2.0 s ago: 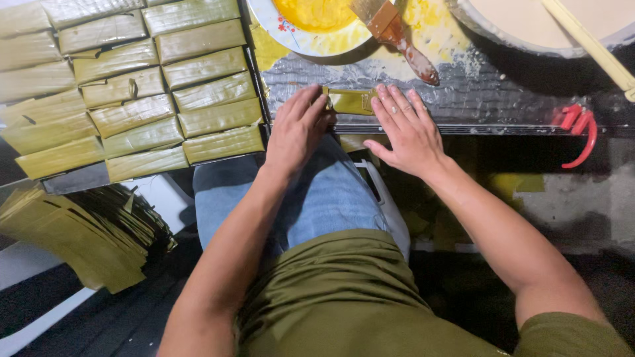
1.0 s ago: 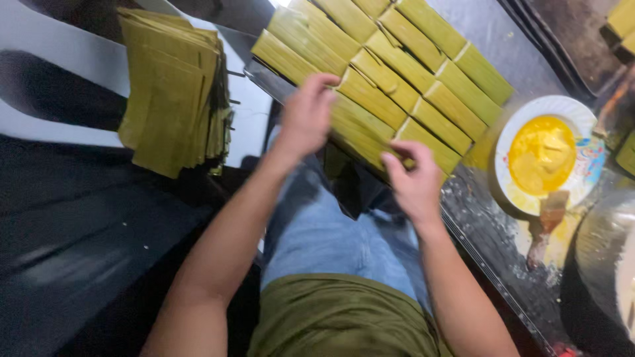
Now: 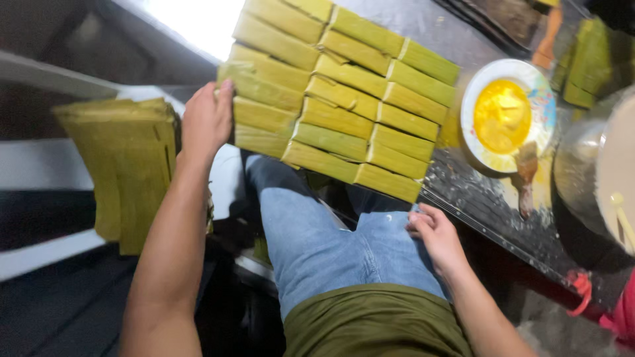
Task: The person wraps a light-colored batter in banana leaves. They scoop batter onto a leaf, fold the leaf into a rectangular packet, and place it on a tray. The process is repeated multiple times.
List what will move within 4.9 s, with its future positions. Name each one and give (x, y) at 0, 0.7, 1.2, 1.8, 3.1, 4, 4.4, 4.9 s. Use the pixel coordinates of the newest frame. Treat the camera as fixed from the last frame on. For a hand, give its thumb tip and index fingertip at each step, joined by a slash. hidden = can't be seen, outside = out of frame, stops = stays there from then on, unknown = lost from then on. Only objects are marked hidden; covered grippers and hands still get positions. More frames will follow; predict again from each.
folded banana leaf packet: (260, 141) (247, 150) (190, 162) (118, 60) (7, 25) hidden hidden hidden
tray filled with leaf packets: (339, 97) (322, 93) (215, 54) outside (14, 10) hidden hidden hidden
thick stack of banana leaves: (124, 171) (124, 171) (124, 171) (124, 171) (124, 171) (124, 171) (124, 171) (114, 86)
left hand: (228, 78)/(223, 88) (188, 88)/(195, 112) (94, 132)/(113, 142) outside/(34, 64) (177, 173)/(143, 174) (99, 114)/(45, 113) (135, 86)/(80, 79) (115, 63)/(101, 56)
right hand: (414, 215)/(418, 205) (407, 195)/(397, 192) (358, 82)/(348, 78) outside (393, 95)/(388, 88) (334, 94)/(327, 88) (483, 122)/(483, 116) (452, 114)/(451, 110)

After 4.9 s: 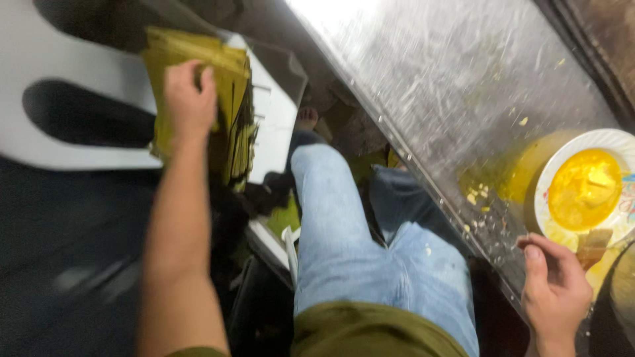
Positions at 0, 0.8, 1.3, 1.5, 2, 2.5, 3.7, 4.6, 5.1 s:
thick stack of banana leaves: (198, 104) (217, 117) (210, 120) (210, 118) (212, 115) (266, 194) (518, 293) (524, 287) (530, 282)
yellow-green banana leaf wrapper: hidden hidden hidden hidden hidden hidden (537, 300) (535, 292) (544, 315)
left hand: (208, 77)/(199, 67) (213, 109)/(227, 56) (205, 103)/(212, 58) (207, 102)/(209, 64) (208, 111)/(210, 71) (223, 224)/(203, 158) (502, 261)/(479, 216) (505, 258)/(521, 238) (541, 271)/(558, 263)
right hand: (532, 249)/(532, 243) (467, 229)/(467, 218) (459, 232)/(460, 222) (461, 228)/(463, 218) (463, 224)/(464, 214) (475, 239)/(481, 227) (523, 293)/(549, 271) (569, 272)/(580, 277) (580, 305)/(587, 303)

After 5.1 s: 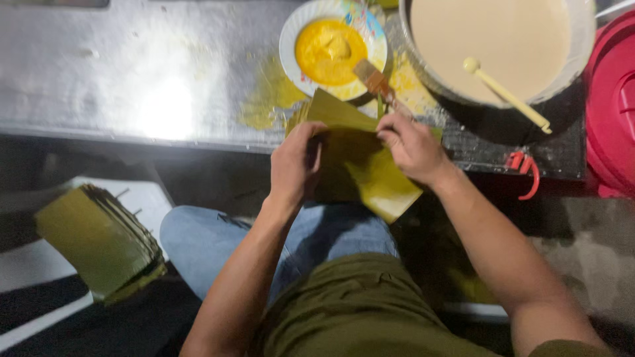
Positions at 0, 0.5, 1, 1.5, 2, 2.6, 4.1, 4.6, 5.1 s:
thick stack of banana leaves: (357, 149) (357, 149) (357, 149) (357, 168) (366, 159) stops
yellow-green banana leaf wrapper: (365, 167) (361, 171) (363, 154) (363, 177) (370, 174) (366, 166) (369, 152) (382, 157) (388, 167)
wooden-handled basting brush: (378, 85) (378, 85) (378, 85) (378, 85) (378, 85) (380, 72) (419, 113) (396, 87) (396, 87)
pale yellow plastic spoon: (507, 95) (507, 95) (507, 95) (507, 95) (507, 95) (507, 95) (507, 95) (506, 96) (548, 69)
left hand: (322, 142)/(320, 126) (316, 144)/(306, 146) (317, 138)/(316, 130) (322, 151)/(313, 153) (328, 150)/(318, 153) (321, 153)/(315, 139) (317, 137)/(314, 133) (333, 150)/(339, 137) (341, 144)/(338, 136)
right hand: (380, 135)/(381, 129) (356, 136)/(359, 120) (370, 144)/(378, 111) (328, 121)/(333, 109) (333, 125)/(328, 107) (384, 94)/(389, 82) (439, 129)/(436, 118) (512, 120)/(516, 107) (581, 113)/(579, 103)

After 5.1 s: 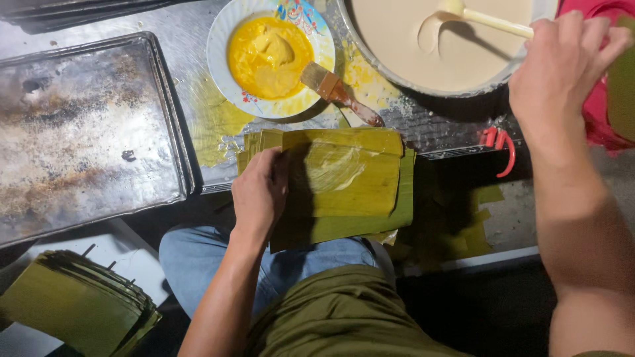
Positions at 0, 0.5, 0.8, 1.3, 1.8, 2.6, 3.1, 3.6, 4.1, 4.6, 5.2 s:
yellow-green banana leaf wrapper: (340, 173) (334, 168) (331, 162) (331, 166) (326, 153) (327, 160) (315, 164) (309, 169) (294, 178) (301, 173) (303, 172)
pale yellow plastic spoon: (493, 22) (460, 53) (368, 152) (457, 66) (469, 72) stops
left hand: (284, 160)/(279, 152) (281, 150)/(274, 149) (278, 142)/(272, 142) (294, 134)/(283, 134) (280, 171)/(289, 157) (297, 164)/(283, 170) (347, 191)/(361, 163) (345, 196)/(358, 169) (335, 184)/(334, 163) (273, 165)/(254, 163) (277, 188)/(253, 153)
right hand: (537, 64)/(534, 53) (485, 75)/(478, 74) (396, 160)/(399, 151) (482, 101)/(475, 86) (363, 151)/(362, 146) (360, 153)/(368, 149) (369, 153)/(375, 140) (360, 148)/(360, 138) (343, 177)/(339, 148) (329, 199)/(326, 157) (329, 197)/(329, 155)

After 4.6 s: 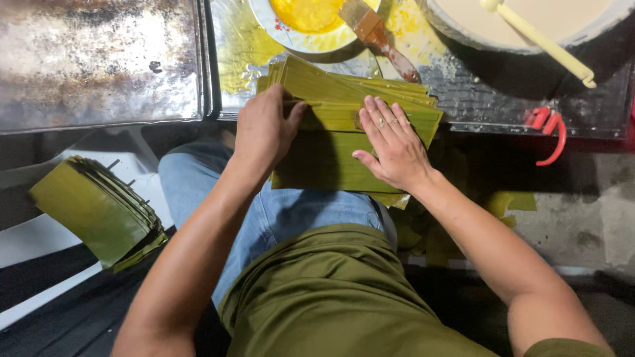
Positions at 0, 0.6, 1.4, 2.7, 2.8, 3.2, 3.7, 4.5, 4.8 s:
yellow-green banana leaf wrapper: (335, 116) (336, 117) (341, 119) (359, 114) (359, 116) (362, 111) (308, 92) (168, 112) (168, 112)
green banana leaf wrapper: (345, 154) (345, 154) (345, 154) (345, 154) (345, 154) (345, 154) (345, 154) (345, 154) (268, 159)
left hand: (306, 105)/(287, 99) (306, 129)/(290, 84) (303, 109)/(292, 93) (322, 135)/(330, 117) (322, 134)/(330, 119) (325, 127)/(330, 110) (230, 98)/(239, 72) (178, 102)/(147, 79) (262, 135)/(224, 100)
right hand: (355, 155)/(363, 109) (356, 153)/(366, 108) (360, 150)/(366, 111) (374, 141)/(365, 115) (376, 138)/(367, 113) (381, 136)/(370, 112) (313, 108)/(305, 87) (260, 35)/(264, 21) (381, 60)/(392, 42)

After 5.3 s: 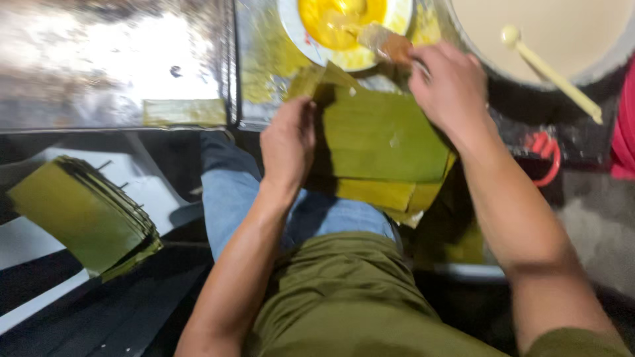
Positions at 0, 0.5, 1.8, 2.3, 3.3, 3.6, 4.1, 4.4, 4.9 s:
green banana leaf wrapper: (377, 136) (376, 137) (377, 134) (376, 139) (364, 137) (370, 132) (360, 136) (356, 137) (343, 135)
wooden-handled basting brush: (397, 49) (408, 132) (416, 51) stops
pale yellow plastic spoon: (553, 75) (553, 75) (504, 82) (459, 102) (550, 72) stops
left hand: (313, 104)/(309, 96) (311, 103)/(308, 97) (325, 89)/(323, 82) (332, 93)/(317, 90) (333, 164)/(340, 134) (338, 129)/(330, 128) (386, 161)/(407, 137) (387, 167)/(410, 144) (379, 140)/(385, 124)
right hand: (417, 74)/(412, 59) (418, 145)/(410, 138) (517, 114)/(523, 102) (480, 131)/(480, 122) (405, 156)/(405, 143) (415, 136)/(418, 133) (418, 138)/(431, 131) (413, 132)/(416, 131) (440, 133)/(440, 110)

